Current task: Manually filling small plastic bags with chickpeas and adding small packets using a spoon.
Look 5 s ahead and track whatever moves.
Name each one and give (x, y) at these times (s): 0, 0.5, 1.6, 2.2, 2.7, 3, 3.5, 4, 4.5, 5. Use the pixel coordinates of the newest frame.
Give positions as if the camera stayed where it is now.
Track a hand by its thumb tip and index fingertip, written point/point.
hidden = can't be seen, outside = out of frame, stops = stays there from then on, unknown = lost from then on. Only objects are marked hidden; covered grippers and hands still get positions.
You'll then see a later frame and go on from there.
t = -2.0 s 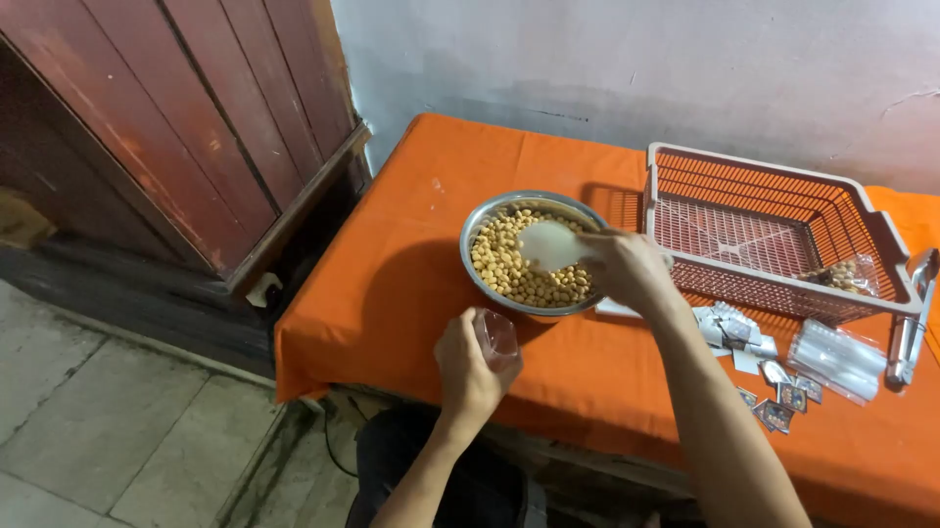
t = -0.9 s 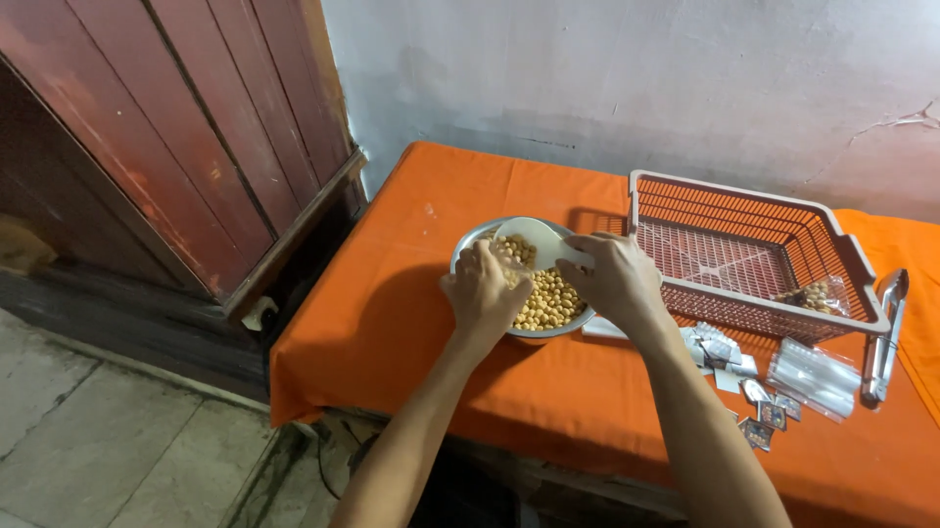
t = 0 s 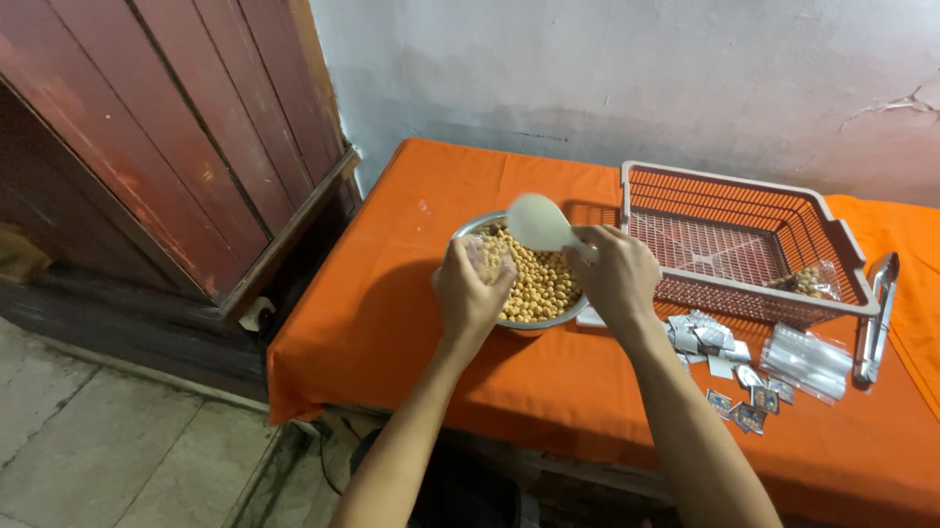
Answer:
white plastic spoon: (562, 236) (566, 259) (560, 279) (556, 247) (548, 248) (566, 278) (571, 256) (546, 251) (558, 286) (556, 250)
left hand: (511, 265)/(476, 241) (517, 281)/(486, 253) (514, 272)/(478, 247) (521, 278)/(487, 249) (520, 277)/(486, 253) (519, 273)/(484, 249) (522, 281)/(488, 253) (520, 280)/(485, 256) (516, 270)/(483, 251) (522, 278)/(492, 254)
right hand: (569, 254)/(577, 236) (572, 279)/(578, 265) (568, 290)/(571, 280) (563, 268)/(569, 250) (554, 266)/(560, 253) (574, 292)/(580, 282) (572, 274)/(585, 262) (551, 268)/(559, 256) (563, 300)/(569, 290) (559, 271)/(569, 253)

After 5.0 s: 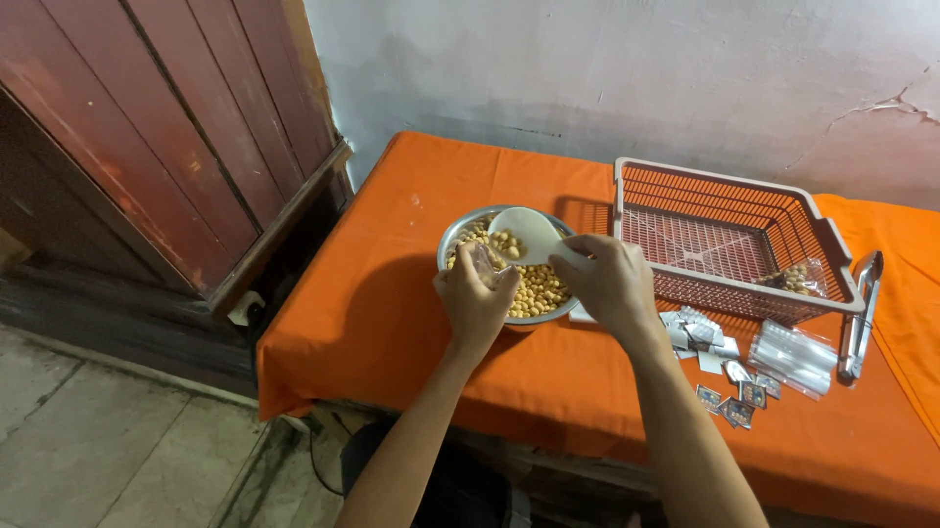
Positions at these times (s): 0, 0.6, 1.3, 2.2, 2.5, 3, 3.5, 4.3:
white plastic spoon: (551, 245) (533, 252) (539, 279) hidden hidden (553, 286) (552, 285) (551, 275)
small clear plastic bag for chickpeas: (491, 268) (495, 267) (491, 274) (511, 290) (515, 281) (525, 311) (515, 312) (507, 317)
left hand: (516, 273)/(486, 248) (525, 269)/(488, 252) (519, 264)/(480, 249) (530, 312)/(519, 267) (533, 291)/(516, 284) (541, 345)/(528, 328) (521, 319)/(501, 322) (515, 326)/(508, 307)
right hand: (554, 266)/(564, 249) (541, 270)/(551, 257) (552, 277)/(551, 250) (539, 273)/(533, 261) (525, 314)/(537, 250) (533, 333)/(534, 309) (556, 297)/(572, 283) (555, 291)/(556, 277)

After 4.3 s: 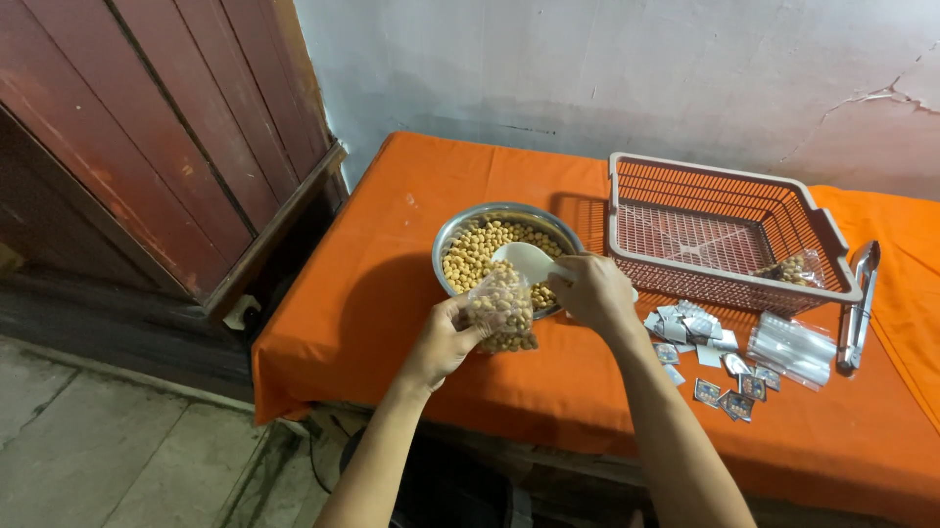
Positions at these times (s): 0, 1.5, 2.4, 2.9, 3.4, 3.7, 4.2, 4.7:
white plastic spoon: (546, 268) (557, 231) (560, 261) (562, 230) (560, 253) (550, 267) stops
small clear plastic bag for chickpeas: (502, 309) (514, 287) (510, 283) (511, 285) (508, 283) (509, 285) (519, 301) (527, 297)
left hand: (511, 318)/(503, 299) (527, 296)/(520, 264) (516, 288)/(508, 261) (519, 291)/(509, 262) (519, 289)/(508, 262) (521, 294)/(512, 268) (538, 323)/(524, 275) (540, 323)/(528, 279)
right hand: (551, 283)/(552, 271) (569, 246)/(573, 228) (567, 276)/(572, 265) (570, 243)/(577, 225) (567, 265)/(570, 249) (538, 266)/(541, 232) (537, 276)/(532, 231) (535, 285)/(546, 231)

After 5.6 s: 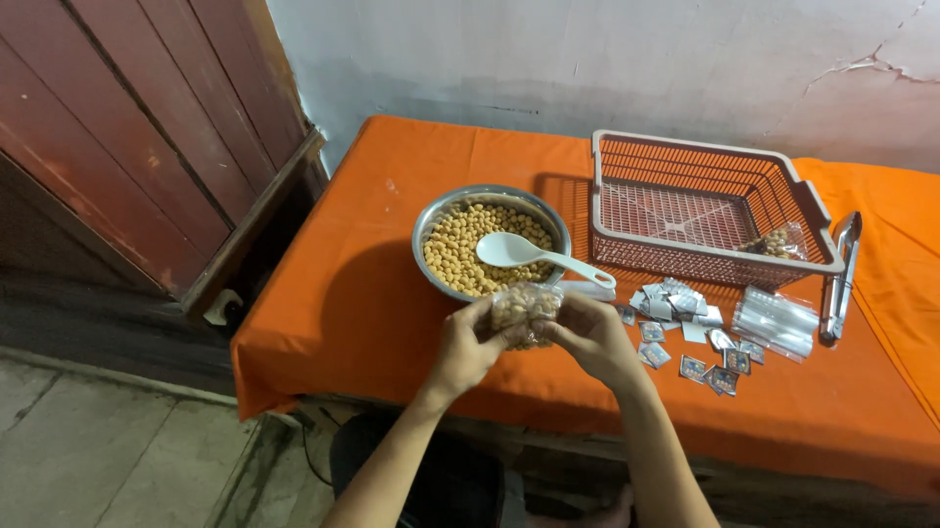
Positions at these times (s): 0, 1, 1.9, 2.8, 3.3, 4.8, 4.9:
white plastic spoon: (535, 254) (535, 254) (535, 254) (535, 254) (528, 257) (542, 238) (542, 236)
small clear plastic bag for chickpeas: (524, 312) (557, 332) (556, 344) (538, 364) (508, 340) (502, 298) (500, 297)
left hand: (543, 329)/(526, 307) (557, 340)/(554, 307) (557, 334)/(568, 313) (562, 386)/(548, 361) (543, 365)/(525, 341) (524, 313)/(506, 278) (524, 312)/(507, 276)
right hand: (527, 326)/(530, 307) (572, 347)/(570, 316) (574, 354)/(565, 318) (541, 337)/(539, 325) (554, 265)/(557, 245) (575, 252)/(566, 227) (572, 251)/(563, 225)

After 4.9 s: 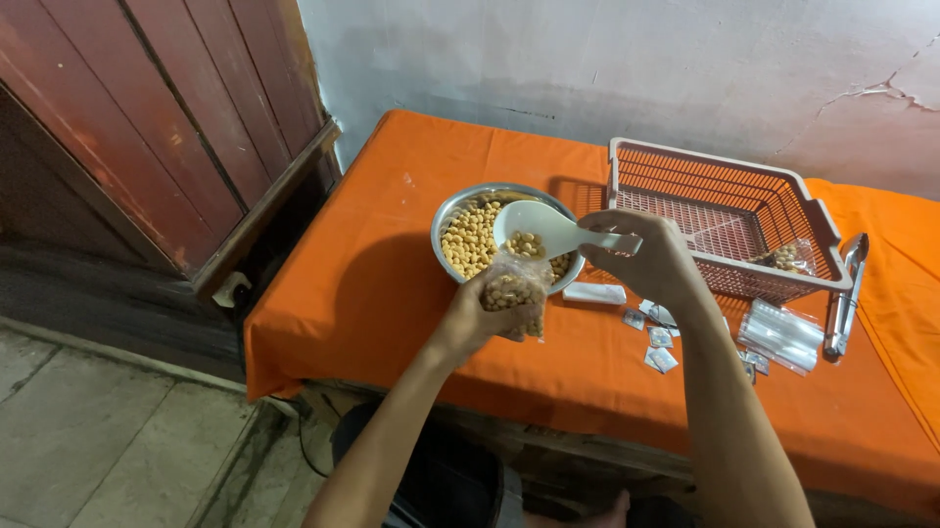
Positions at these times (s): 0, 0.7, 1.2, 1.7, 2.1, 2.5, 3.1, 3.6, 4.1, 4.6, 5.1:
white plastic spoon: (567, 233) (552, 213) (549, 198) (555, 188) (552, 196) (573, 183) (556, 244) stops
small clear plastic bag for chickpeas: (515, 293) (516, 267) (512, 244) stops
left hand: (539, 309)/(522, 274) (536, 253)/(515, 245) (540, 248)/(519, 222) (541, 240)/(517, 225) (539, 243)/(507, 215) (536, 243)/(516, 210) (540, 257)/(519, 223) (541, 256)/(513, 224) (540, 256)/(512, 229) (538, 255)/(522, 211) (547, 266)/(512, 203)
right hand: (591, 251)/(583, 226) (573, 234)/(571, 211) (562, 223)/(568, 205) (565, 212)/(571, 196) (564, 221)/(573, 208) (580, 215)/(590, 212) (547, 233)/(543, 222) (539, 218)/(533, 216) (538, 218)/(529, 211) (530, 230)/(516, 226) (544, 234)/(516, 204)

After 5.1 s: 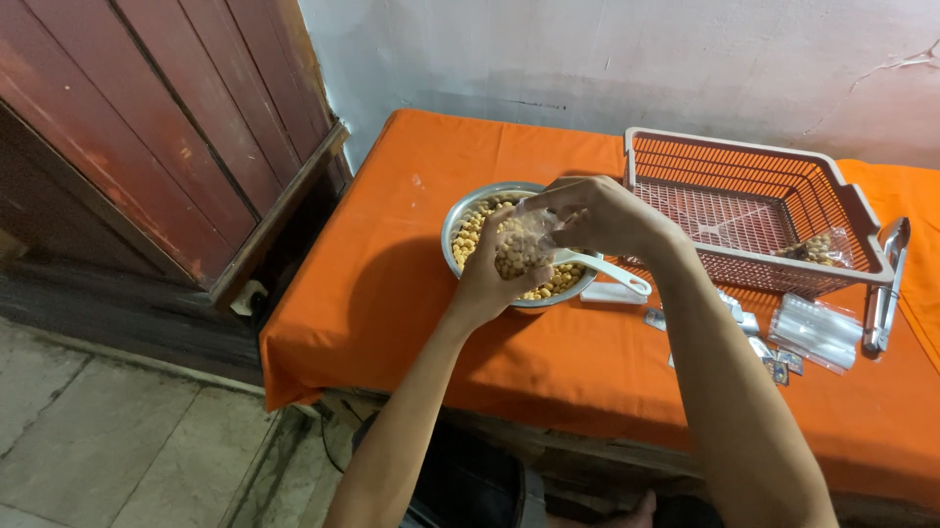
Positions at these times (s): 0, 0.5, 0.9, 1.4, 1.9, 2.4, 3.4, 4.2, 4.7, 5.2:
white plastic spoon: (574, 258) (574, 258) (574, 258) (566, 239) (577, 226) (577, 183) (577, 229) (578, 179) (558, 247) (538, 252)
small clear plastic bag for chickpeas: (523, 245) (525, 247) (524, 249) (507, 229) (514, 230) (519, 241) (515, 234) (516, 234) (516, 236) (528, 280)
left hand: (559, 271)/(520, 205) (559, 271)/(531, 215) (553, 273)/(525, 225) (538, 246)/(505, 210) (538, 248)/(504, 212) (537, 249)/(510, 221) (538, 253)/(513, 219) (540, 249)/(516, 222) (539, 256)/(509, 215) (553, 301)/(537, 269)
right hand: (555, 237)/(525, 206) (550, 219)/(533, 213) (541, 222)/(535, 216) (579, 256)/(576, 236) (594, 240)/(592, 223) (597, 203)/(597, 174) (588, 244)/(589, 227) (583, 199)/(589, 172) (570, 255)/(563, 234) (551, 266)/(553, 237)

